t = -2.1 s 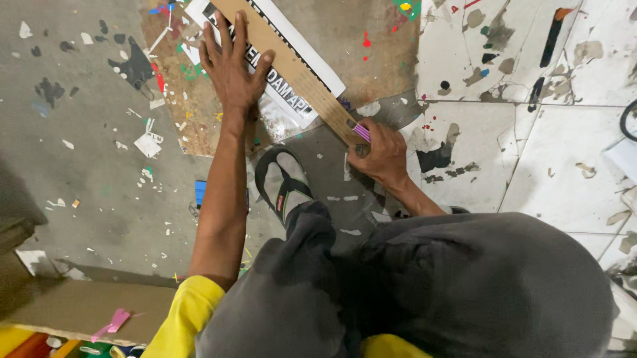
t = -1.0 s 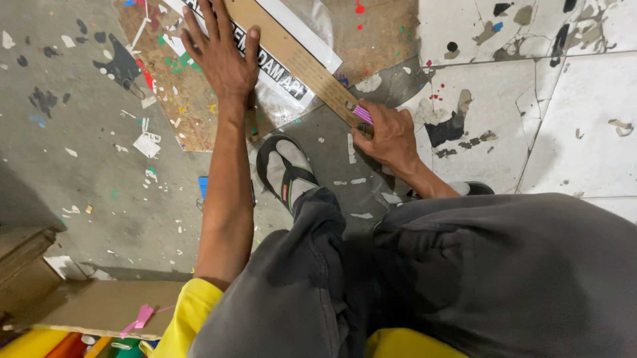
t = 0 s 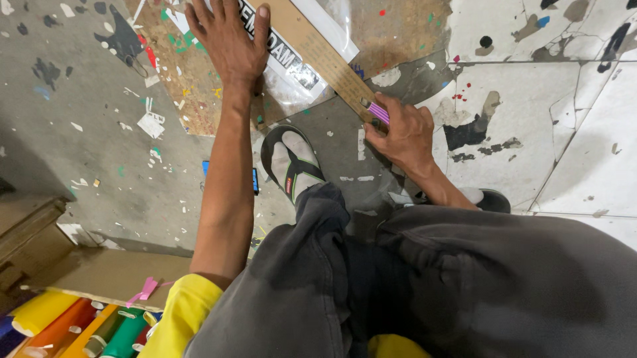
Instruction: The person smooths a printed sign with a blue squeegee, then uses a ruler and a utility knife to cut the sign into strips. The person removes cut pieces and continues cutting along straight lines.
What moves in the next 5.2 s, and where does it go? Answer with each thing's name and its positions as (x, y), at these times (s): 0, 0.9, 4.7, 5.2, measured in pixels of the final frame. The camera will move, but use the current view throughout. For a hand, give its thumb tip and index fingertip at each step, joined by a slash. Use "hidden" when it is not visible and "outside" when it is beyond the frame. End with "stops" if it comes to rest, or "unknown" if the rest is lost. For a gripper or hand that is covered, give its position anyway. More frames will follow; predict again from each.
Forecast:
long brown ruler: (323, 58) (337, 69) (340, 72) (331, 65)

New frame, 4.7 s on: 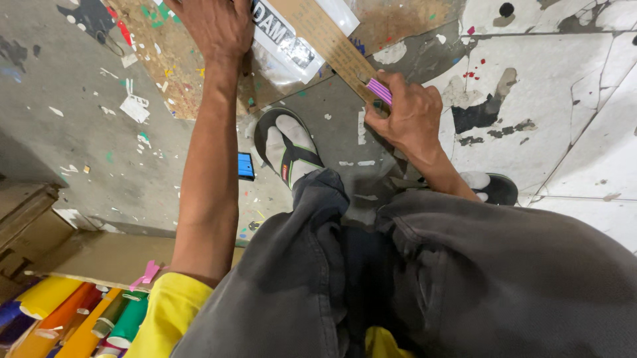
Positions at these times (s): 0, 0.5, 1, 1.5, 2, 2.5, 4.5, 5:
long brown ruler: (330, 44) (320, 36) (306, 49) (286, 35) (288, 34) (290, 41) (305, 34) hidden
pink utility knife: (379, 91) (378, 83) outside outside hidden hidden (343, 48) outside
black-and-white printed sign: hidden hidden (250, 18) (229, 7) (226, 3) (229, 12) (267, 25) hidden
right hand: (369, 104)/(382, 78) (366, 102)/(379, 72) outside outside outside outside (371, 97)/(361, 60) (333, 8)/outside

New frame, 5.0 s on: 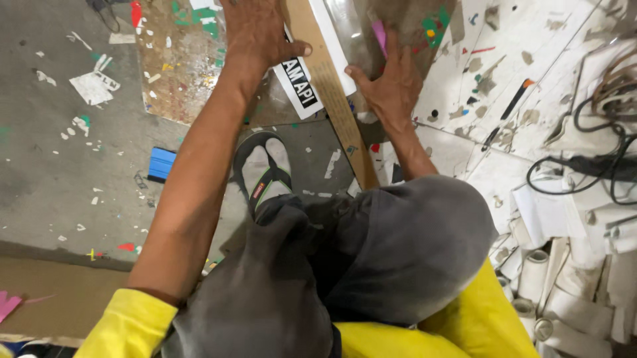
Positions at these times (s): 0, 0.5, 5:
pink utility knife: (379, 35) (360, 43) (384, 66)
right hand: (351, 72)/(394, 28) (344, 64)/(368, 41) (374, 81)/(380, 75)

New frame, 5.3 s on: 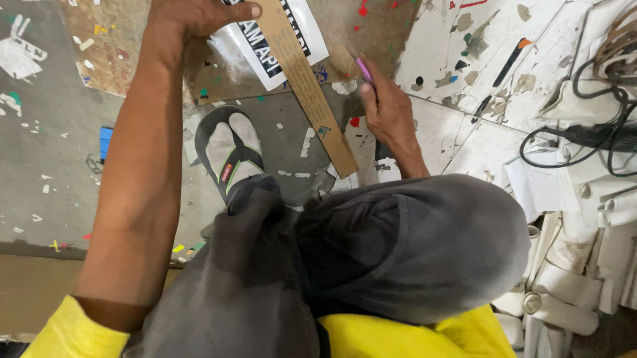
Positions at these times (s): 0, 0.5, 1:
pink utility knife: (363, 69) (355, 73) (351, 62)
right hand: (362, 85)/(364, 58) (371, 90)/(339, 52) (353, 72)/(328, 44)

